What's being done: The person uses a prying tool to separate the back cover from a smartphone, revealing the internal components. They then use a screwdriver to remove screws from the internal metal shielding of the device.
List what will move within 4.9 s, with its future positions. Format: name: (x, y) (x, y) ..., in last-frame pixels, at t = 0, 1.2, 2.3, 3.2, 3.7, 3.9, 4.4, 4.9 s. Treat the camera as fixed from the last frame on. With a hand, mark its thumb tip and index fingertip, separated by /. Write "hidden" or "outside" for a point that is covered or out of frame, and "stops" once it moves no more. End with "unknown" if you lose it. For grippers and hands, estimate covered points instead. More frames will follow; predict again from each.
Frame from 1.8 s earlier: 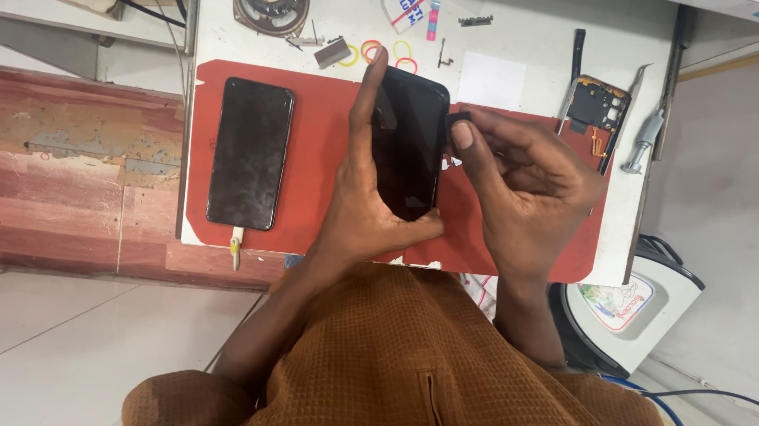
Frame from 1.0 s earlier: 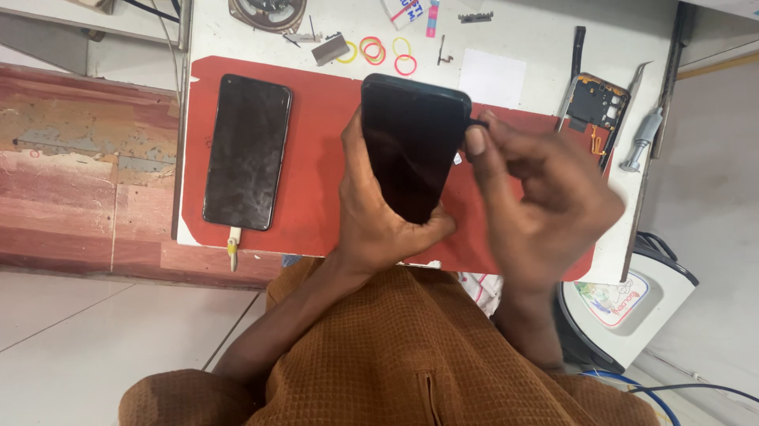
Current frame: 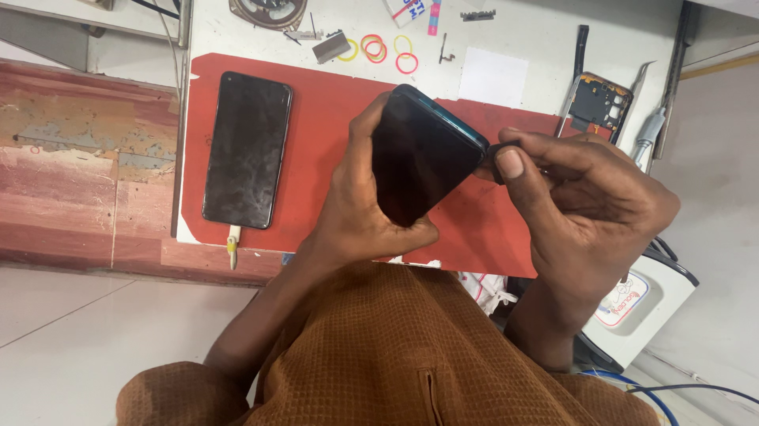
black smartphone body: (425, 154) (455, 191) (402, 164) (315, 156) (294, 154) (298, 152) (310, 153) (307, 158)
dark phone back cover: hidden hidden (437, 163) (442, 144) (411, 136) (420, 143) (391, 148) (391, 148)
small flat black prying tool: (498, 159) (490, 171) (498, 175) stops
small SIM tray with cards: (456, 156) (456, 156) (456, 156) (456, 156) (456, 156) (456, 156) (445, 154) (447, 169)
left hand: (430, 215)/(389, 101) (413, 218)/(439, 137) (406, 234)/(387, 92) (319, 220)/(343, 66) (298, 216)/(323, 64) (303, 209)/(324, 65) (311, 207)/(338, 73) (311, 211)/(340, 75)
right hand: (512, 147)/(524, 131) (502, 164)/(518, 160) (443, 208)/(462, 153) (454, 179)/(464, 137) (454, 162)/(464, 137) (470, 166)/(467, 150) (452, 166)/(457, 144) (458, 171)/(458, 157)

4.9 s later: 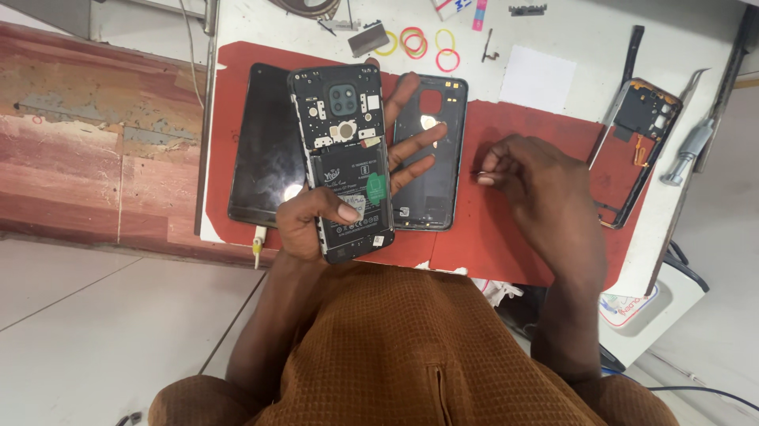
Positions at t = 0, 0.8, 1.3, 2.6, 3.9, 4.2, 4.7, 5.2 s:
black smartphone body: (342, 162) (322, 158) (321, 152) (254, 173) (465, 164) (462, 163) (459, 169) (459, 169)
dark phone back cover: (427, 153) (427, 153) (431, 150) (412, 147) (393, 144) (393, 143) (389, 137) (387, 147)
small flat black prying tool: (535, 184) (535, 184) (535, 184) (535, 184) (535, 184) (535, 184) (532, 186) (558, 169)
small SIM tray with cards: (484, 175) (417, 183) (417, 183) (409, 184) hidden hidden hidden (389, 175)
left hand: (345, 219)/(379, 71) (326, 207)/(344, 62) (330, 185)/(346, 71) (261, 205)/(234, 75) (413, 152)/(400, 82) (436, 166)/(434, 94) (420, 161)/(444, 113) (421, 152)/(441, 105)
right hand: (493, 175)/(494, 161) (444, 157)/(436, 139) (453, 193)/(465, 183) (452, 181)/(457, 167) (479, 203)/(490, 173) (473, 202)/(496, 180) (515, 200)/(543, 163) (670, 177)/(718, 156)

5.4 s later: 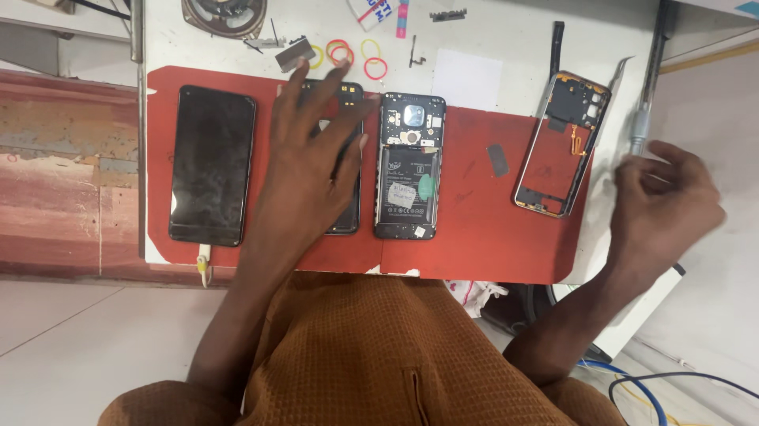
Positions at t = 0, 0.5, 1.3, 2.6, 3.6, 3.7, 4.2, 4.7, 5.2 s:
gray precision screwdriver: (638, 130) (561, 179) (497, 120) (452, 141) (461, 137) (460, 135) (463, 132) (451, 136) (461, 137)
small SIM tray with cards: (323, 183) (300, 191) stops
left hand: (360, 143)/(373, 104) (433, 175)/(409, 81) (426, 192)/(418, 97) (423, 181)/(416, 102) (422, 179)/(421, 128) (423, 180)/(422, 129) (423, 177)/(423, 123) (426, 167)/(422, 121) (409, 168)/(410, 142)
right hand: (631, 162)/(654, 143) (595, 164)/(611, 149) (476, 128)/(526, 85) (470, 146)/(459, 117) (491, 138)/(489, 93) (486, 138)/(489, 93) (491, 144)/(491, 94) (464, 148)/(488, 96) (465, 139)/(515, 94)

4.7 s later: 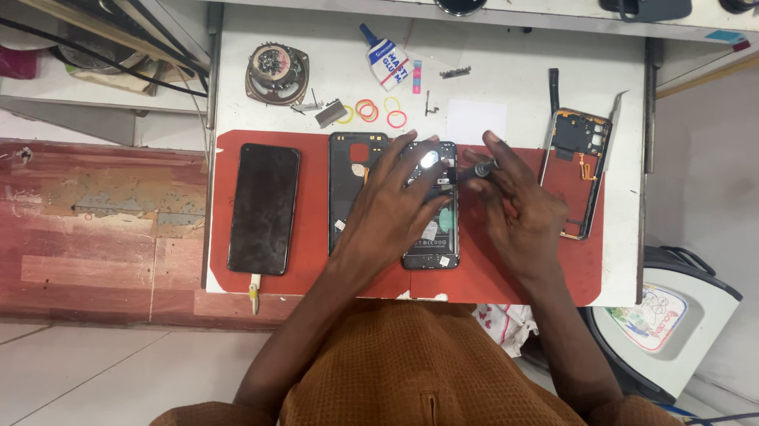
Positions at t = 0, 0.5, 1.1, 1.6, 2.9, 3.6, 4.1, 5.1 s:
gray precision screwdriver: (468, 173) (476, 173) (501, 158) (502, 156) (505, 161) (453, 170) (465, 170) (458, 176)
left hand: (447, 201)/(442, 161) (432, 202)/(432, 179) (439, 197)/(434, 181) (448, 194)/(443, 177) (430, 187)/(431, 177) (377, 204)/(364, 200) (396, 199)/(387, 191) (409, 196)/(403, 176)
right hand: (481, 183)/(497, 137) (480, 174)/(519, 134) (497, 160)/(535, 111) (500, 160)/(540, 112) (500, 170)/(560, 126) (447, 178)/(450, 150) (484, 182)/(463, 145) (483, 181)/(480, 142)

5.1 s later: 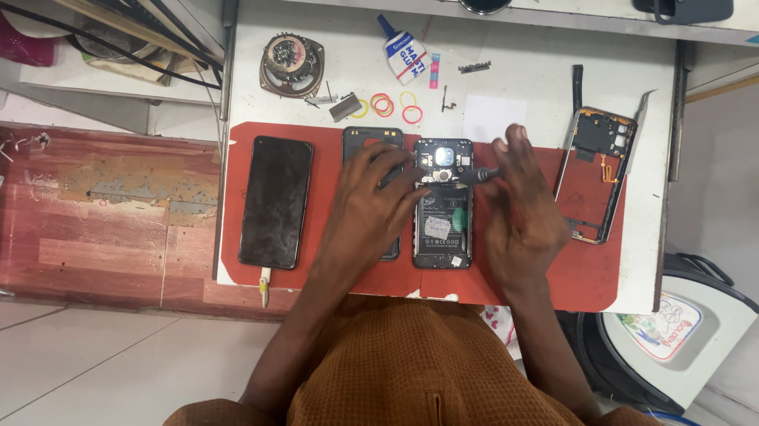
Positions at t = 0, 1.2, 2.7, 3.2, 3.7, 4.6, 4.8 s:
gray precision screwdriver: (476, 176) (464, 164) hidden (460, 164) (492, 152) (477, 151) (469, 156)
left hand: (424, 194)/(419, 173) (388, 199)/(381, 193) (383, 176)/(380, 167) (414, 194)/(408, 172) (395, 196)/(384, 195) (398, 202)/(383, 201) (405, 195)/(395, 184)
right hand: (501, 182)/(501, 142) (459, 173)/(492, 124) (486, 194)/(464, 136) (453, 173)/(491, 122) (485, 160)/(521, 120) (468, 162)/(479, 129) (457, 164)/(471, 136)

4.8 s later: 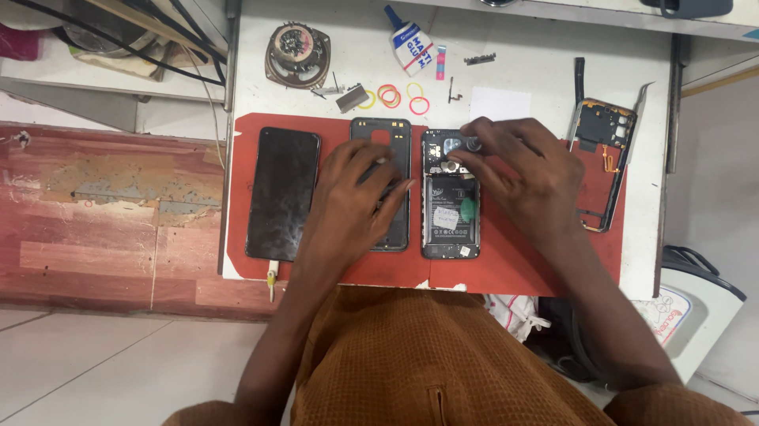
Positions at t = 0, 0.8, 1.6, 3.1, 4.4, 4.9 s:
gray precision screwdriver: (470, 144) (443, 144) (470, 141) (503, 109) (496, 112) (494, 112)
left hand: (406, 185)/(395, 174) (435, 185)/(431, 139) (437, 176)/(432, 143) (384, 195)/(370, 195) (436, 185)/(429, 135) (434, 183)/(427, 133)
right hand: (457, 153)/(472, 124) (492, 160)/(450, 147) (493, 142)/(479, 107) (507, 118)/(531, 70) (502, 123)/(513, 72) (520, 120)/(519, 65)

